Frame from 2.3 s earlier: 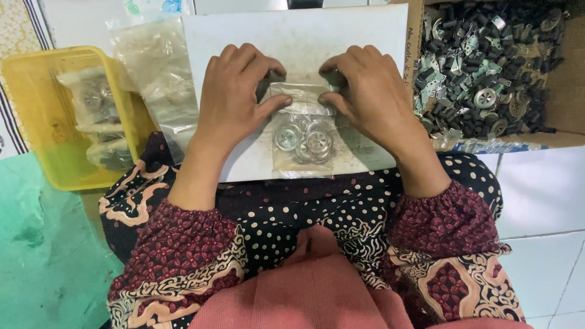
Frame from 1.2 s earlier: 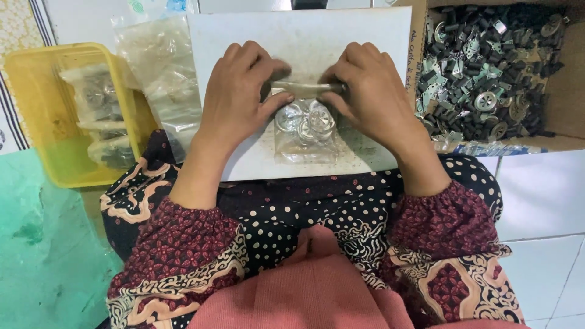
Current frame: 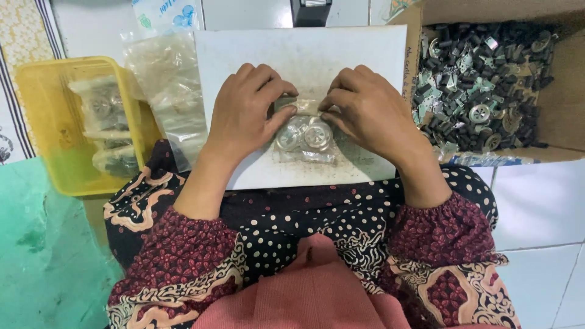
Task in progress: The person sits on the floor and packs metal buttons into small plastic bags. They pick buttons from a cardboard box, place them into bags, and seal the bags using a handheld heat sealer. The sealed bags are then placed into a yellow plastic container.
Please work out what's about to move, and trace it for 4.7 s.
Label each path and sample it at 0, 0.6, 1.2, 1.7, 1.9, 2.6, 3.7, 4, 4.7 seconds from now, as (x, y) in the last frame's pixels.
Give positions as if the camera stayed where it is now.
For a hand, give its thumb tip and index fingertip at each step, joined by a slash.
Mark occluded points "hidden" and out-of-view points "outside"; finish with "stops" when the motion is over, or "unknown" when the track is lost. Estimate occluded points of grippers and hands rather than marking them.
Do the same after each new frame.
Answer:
left hand: (295, 108)/(291, 94) (299, 115)/(295, 94) (298, 108)/(294, 99) (293, 106)/(295, 99) (289, 104)/(292, 99) (291, 112)/(292, 107) (292, 126)/(302, 113) (286, 119)/(297, 116) (276, 123)/(288, 122)
right hand: (322, 121)/(328, 105) (322, 113)/(326, 101) (319, 113)/(326, 100) (326, 113)/(329, 104) (326, 109)/(326, 98) (333, 125)/(326, 122) outside outside/(320, 5) (314, 20)/outside

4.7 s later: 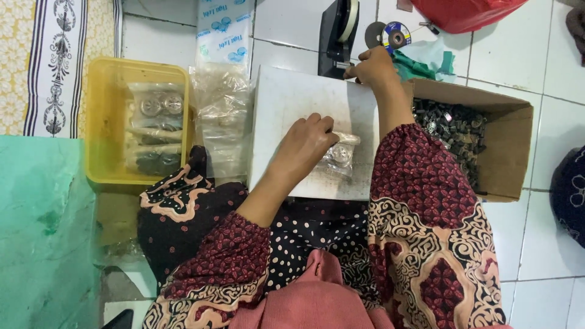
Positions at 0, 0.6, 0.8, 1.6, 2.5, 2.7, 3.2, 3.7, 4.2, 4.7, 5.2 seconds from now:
clear plastic bag of metal buttons: (337, 153) (339, 153) (340, 153) (335, 153) (333, 151) (343, 151) (341, 153) (340, 152) (344, 139) (343, 136) (353, 150)
piece of clear tape: (343, 66) (346, 64) (370, 92) (344, 145) (340, 135) hidden hidden hidden hidden hidden hidden
left hand: (313, 142)/(326, 141) (321, 143)/(333, 138) (330, 145)/(338, 138) (327, 140)/(338, 140) (325, 140)/(334, 142) (334, 136)/(342, 136) (335, 139)/(344, 140) (328, 134)/(328, 129) (340, 105)/(336, 92) (326, 136)/(334, 113) (329, 135)/(342, 115)
right hand: (344, 76)/(361, 58) (355, 65)/(356, 55) (374, 92)/(370, 89) (352, 149)/(352, 146) (345, 138)/(354, 128) (365, 132)/(362, 126) (354, 163)/(350, 150) (365, 140)/(362, 125) (357, 142)/(363, 135) (362, 136)/(364, 120) (363, 138)/(368, 132)

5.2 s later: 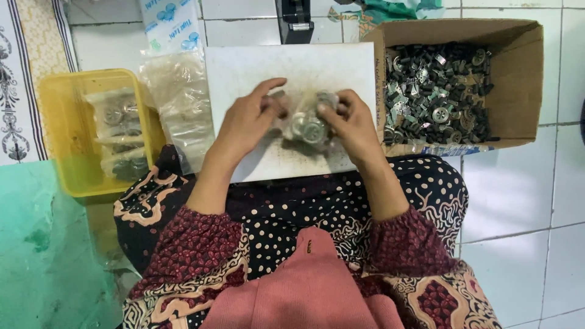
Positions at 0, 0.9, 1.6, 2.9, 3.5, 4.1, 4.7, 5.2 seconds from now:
clear plastic bag of metal buttons: (309, 122) (308, 118) (315, 118) (310, 106) (313, 117) (312, 121) (314, 117) (316, 138)
left hand: (277, 111)/(288, 86) (293, 112)/(289, 97) (295, 107)/(289, 85) (296, 101)/(294, 89) (310, 123)/(302, 83) (298, 105)/(298, 89) (297, 114)/(297, 93) (296, 124)/(290, 114)
right hand: (316, 107)/(325, 99) (325, 113)/(327, 105) (331, 105)/(336, 92) (324, 112)/(328, 91) (329, 107)/(325, 99) (327, 109)/(328, 102) (320, 112)/(324, 100) (316, 126)/(320, 115)

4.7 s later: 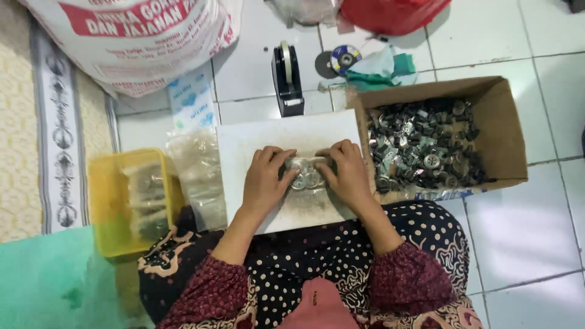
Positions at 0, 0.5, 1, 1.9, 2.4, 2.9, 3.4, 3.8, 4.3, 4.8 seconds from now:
clear plastic bag of metal buttons: (307, 173) (306, 182) (302, 206) (273, 202) (278, 199) (268, 198) (134, 211) (136, 192) (142, 202) (142, 202)
left hand: (296, 170)/(295, 152) (296, 178)/(291, 169) (299, 214)/(289, 194) (265, 192)/(256, 175) (258, 186)/(264, 181) (264, 196)/(251, 177) (128, 215)/(107, 199) (144, 205)/(127, 189) (194, 216)/(169, 178) (338, 195)/(332, 164)
right hand: (317, 166)/(320, 155) (313, 179)/(317, 168) (303, 209)/(310, 204) (274, 206)/(284, 206) (289, 185)/(285, 191) (271, 198)/(277, 178) (153, 213)/(142, 183) (155, 206)/(145, 200) (231, 218)/(217, 202) (341, 229)/(338, 208)

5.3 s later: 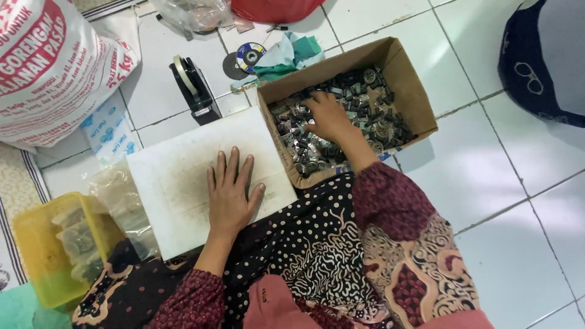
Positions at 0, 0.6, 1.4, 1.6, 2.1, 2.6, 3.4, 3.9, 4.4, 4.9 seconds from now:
left hand: (265, 184)/(252, 156) (263, 184)/(253, 158) (261, 182)/(252, 157) (262, 183)/(252, 157) (262, 183)/(251, 157) (267, 176)/(258, 154) (302, 153)/(307, 150) (312, 127)/(317, 116) (300, 123)/(300, 109) (300, 124)/(300, 109)
right hand: (305, 129)/(304, 104) (311, 146)/(300, 129) (309, 148)/(298, 129) (337, 138)/(347, 110) (312, 124)/(309, 101) (340, 137)/(336, 132) (337, 131)/(340, 108) (341, 106)/(338, 100) (339, 119)/(350, 107) (339, 111)/(342, 107)

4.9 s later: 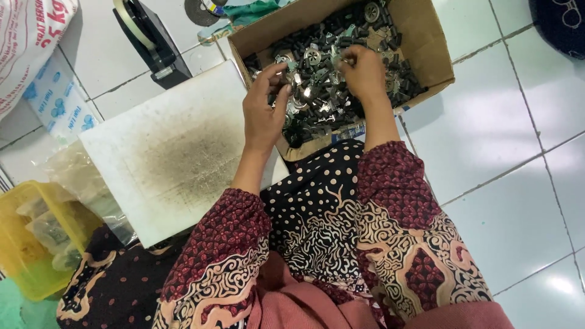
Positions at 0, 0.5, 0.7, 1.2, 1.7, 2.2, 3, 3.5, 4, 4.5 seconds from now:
small curved metal plate: (339, 60) (347, 54) (317, 57) (188, 144) (187, 151) stops
small curved metal plate: (289, 76) (279, 81) (224, 106) (188, 155) stops
left hand: (288, 86)/(286, 66) (284, 88)/(281, 72) (217, 115)/(211, 110) (176, 184)/(153, 165) (191, 171)/(164, 154) (191, 170)/(161, 150) (320, 116)/(331, 85) (323, 106)/(322, 88) (313, 79)/(307, 58) (315, 72)/(315, 74)
right hand: (336, 64)/(339, 58) (339, 55)/(344, 48) (312, 66)/(316, 49) (185, 156)/(175, 145) (180, 155)/(169, 140) (191, 150)/(182, 133) (354, 69)/(333, 44) (348, 70)/(347, 61) (335, 79)/(336, 72) (378, 50)/(378, 39)

